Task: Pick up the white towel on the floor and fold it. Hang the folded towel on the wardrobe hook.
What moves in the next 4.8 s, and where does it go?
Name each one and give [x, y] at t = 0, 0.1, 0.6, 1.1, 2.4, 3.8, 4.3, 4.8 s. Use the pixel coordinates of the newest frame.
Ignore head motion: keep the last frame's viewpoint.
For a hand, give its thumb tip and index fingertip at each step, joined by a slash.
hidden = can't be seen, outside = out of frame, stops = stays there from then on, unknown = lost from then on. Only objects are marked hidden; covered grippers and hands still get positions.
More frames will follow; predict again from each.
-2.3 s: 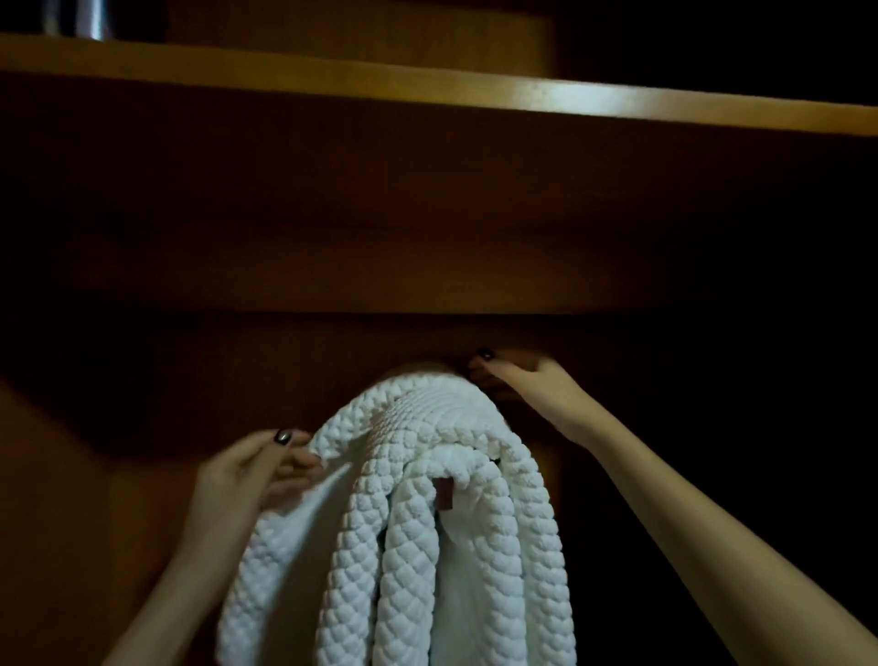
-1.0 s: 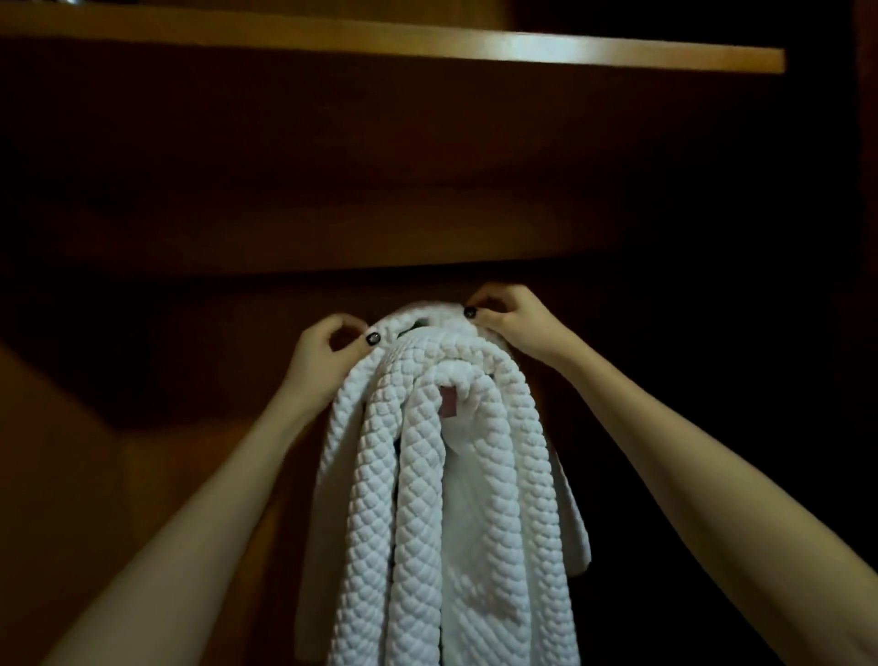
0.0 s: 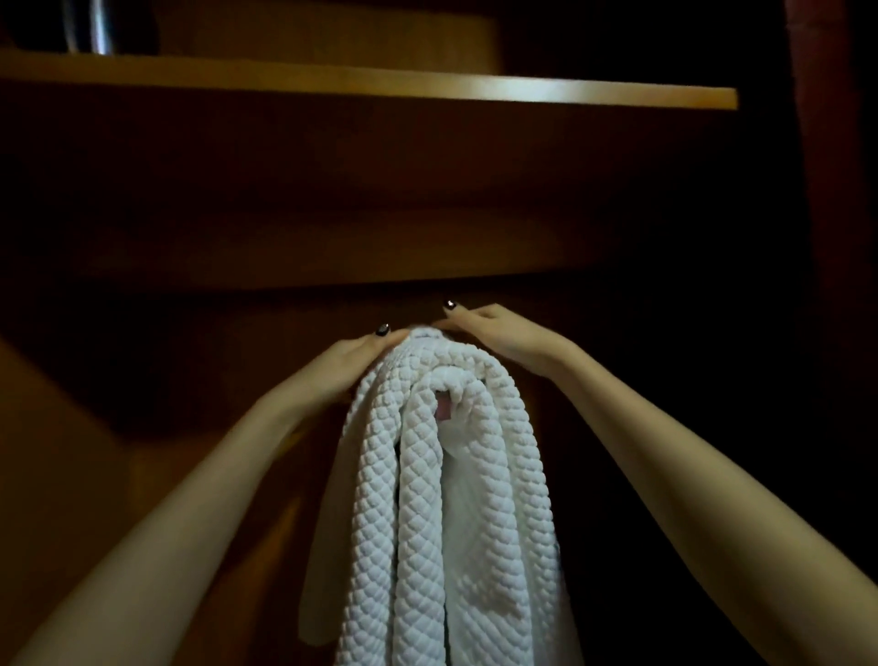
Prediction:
white quilted towel: [423, 334] [422, 335] [532, 522] stops
left hand: [393, 321]/[418, 328] [395, 331]/[418, 339] [400, 419]/[405, 385] outside outside outside outside unknown
right hand: [442, 305]/[428, 333] [447, 313]/[429, 339] [488, 405]/[477, 364] outside outside outside outside outside

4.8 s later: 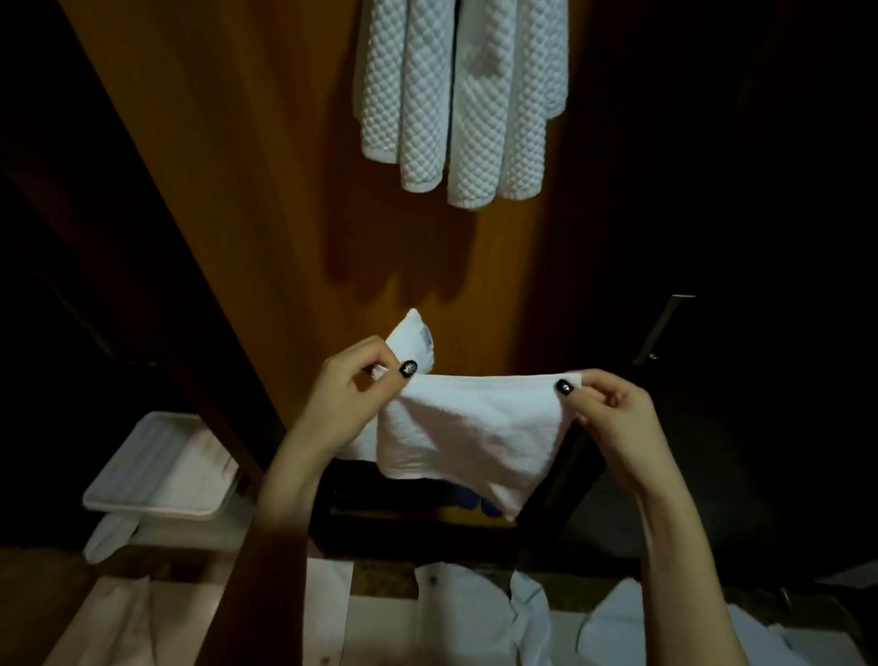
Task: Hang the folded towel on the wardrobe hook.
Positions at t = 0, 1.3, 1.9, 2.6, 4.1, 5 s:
small white towel with red flower: [469, 428] [529, 486] [538, 496] [568, 528] [583, 476] [522, 324]
left hand: [417, 368]/[394, 387] [482, 430]/[461, 439] [469, 432]/[476, 420] [543, 443]/[536, 446] [571, 420]/[599, 391] [497, 260]/[474, 219]
right hand: [556, 388]/[549, 388] [583, 422]/[593, 436] [571, 430]/[572, 432] [573, 438]/[574, 433] [602, 367]/[600, 371] [573, 426]/[577, 407]

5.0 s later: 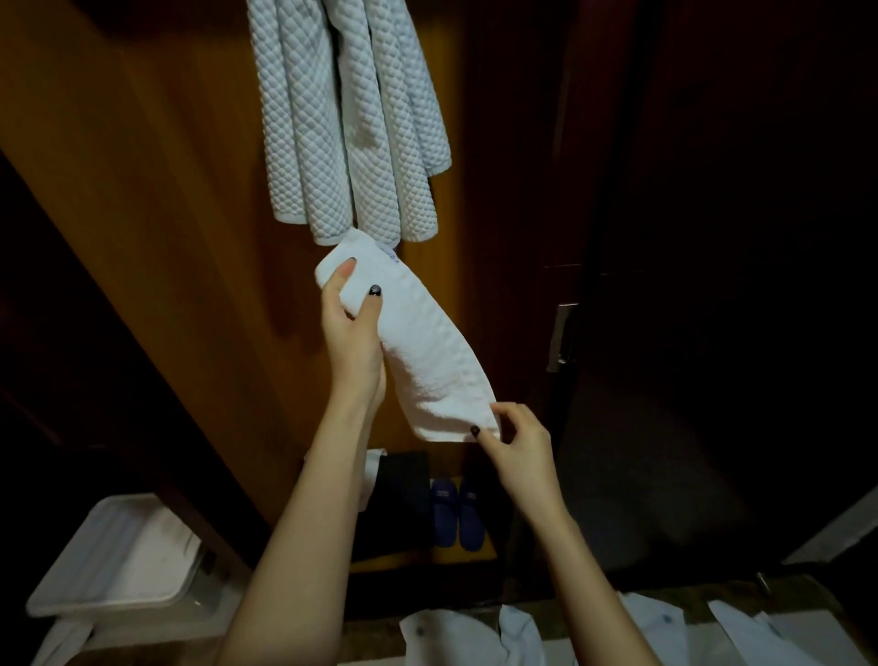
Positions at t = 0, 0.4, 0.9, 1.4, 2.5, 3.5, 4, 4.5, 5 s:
small white towel with red flower: [418, 343] [415, 340] [423, 347] [420, 362] [403, 366] [388, 396] [386, 397] [392, 393] [399, 233]
left hand: [377, 291]/[352, 260] [375, 290]/[353, 258] [362, 297]/[337, 266] [353, 311]/[330, 284] [343, 323]/[312, 302] [327, 338]/[294, 310] [318, 349]/[286, 327] [318, 346]/[287, 323] [289, 227]/[291, 208]
right hand: [477, 427]/[478, 410] [478, 419]/[474, 428] [535, 394]/[532, 403] [527, 404]/[531, 418] [506, 419]/[491, 416] [471, 461]/[487, 466] [479, 435]/[479, 424] [487, 420]/[500, 426] [526, 209]/[503, 206]

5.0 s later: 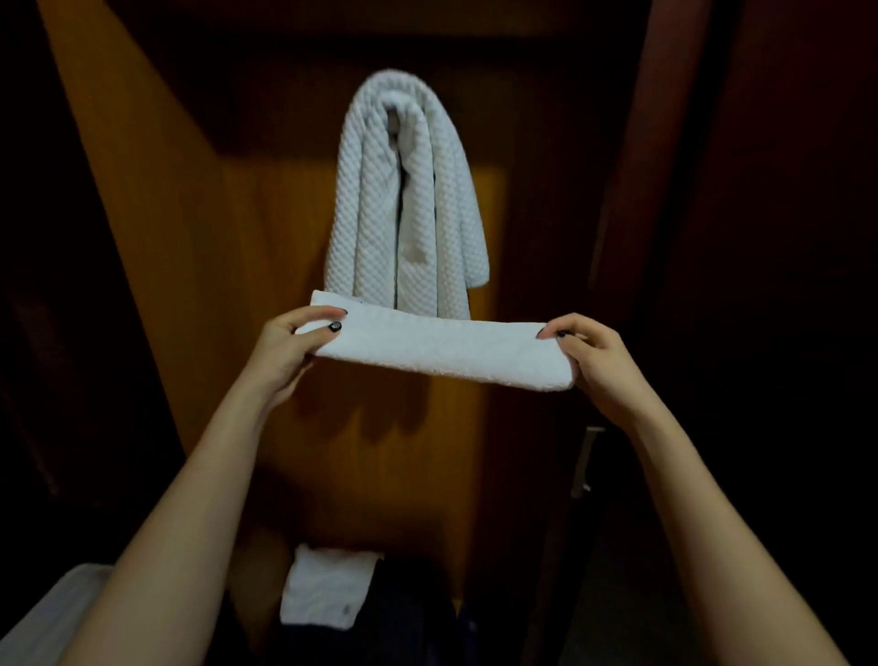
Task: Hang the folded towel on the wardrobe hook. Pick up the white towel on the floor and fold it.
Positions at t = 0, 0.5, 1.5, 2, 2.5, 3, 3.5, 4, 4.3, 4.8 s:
small white towel with red flower: [439, 347] [390, 112] [412, 92] [413, 84] [407, 75] hidden hidden hidden hidden hidden
left hand: [338, 330]/[345, 315] [273, 111]/[280, 80] unknown
right hand: [560, 340]/[539, 335] [511, 108]/[493, 88] [486, 99]/[483, 86] [471, 89]/[469, 99] [443, 75]/[425, 109] [409, 155]/[412, 128] [374, 481]/[378, 450] [378, 586]/[374, 569] [368, 603]/[365, 585] [363, 605]/[356, 593]

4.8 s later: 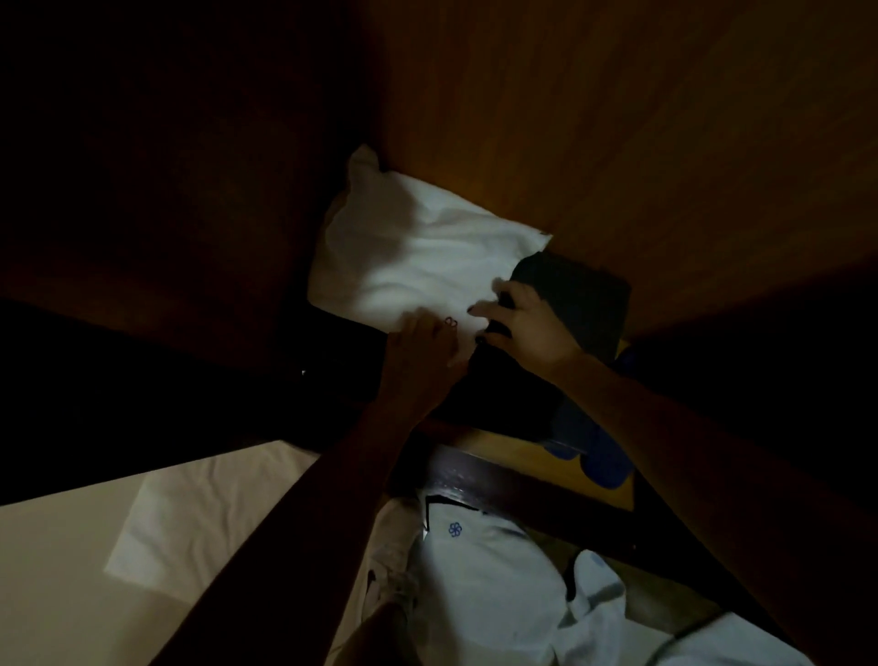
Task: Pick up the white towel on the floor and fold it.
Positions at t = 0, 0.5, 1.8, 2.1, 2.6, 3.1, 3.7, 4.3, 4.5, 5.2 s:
small white towel with red flower: [418, 255] [433, 265] hidden hidden hidden hidden hidden hidden hidden hidden
right hand: [485, 338]/[473, 308] [481, 358]/[478, 341] unknown

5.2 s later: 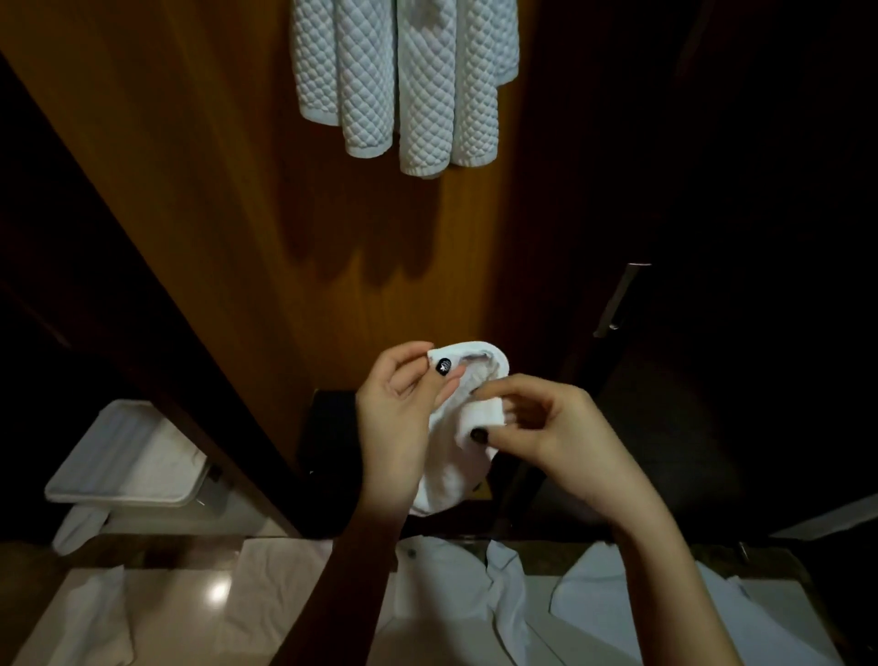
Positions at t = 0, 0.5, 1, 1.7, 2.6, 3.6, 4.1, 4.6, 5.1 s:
small white towel with red flower: [457, 437] [463, 461] [476, 449] [469, 352] [529, 352] [573, 398] [559, 402] [584, 385] [606, 416]
left hand: [449, 366]/[435, 346] [455, 358]/[458, 342] [446, 348]/[445, 328] [449, 382]/[430, 388] [453, 392]/[479, 395] [583, 407]/[566, 390] [528, 379]/[542, 398] [562, 409]/[559, 369] [560, 475]/[552, 447]
right hand: [485, 429]/[469, 400] [468, 386]/[476, 386] [452, 357]/[468, 352] [498, 258]/[511, 284] [611, 282]/[607, 290] [601, 300]/[588, 297] [606, 275]/[581, 266] [635, 247]/[608, 241] [681, 246]/[655, 267]

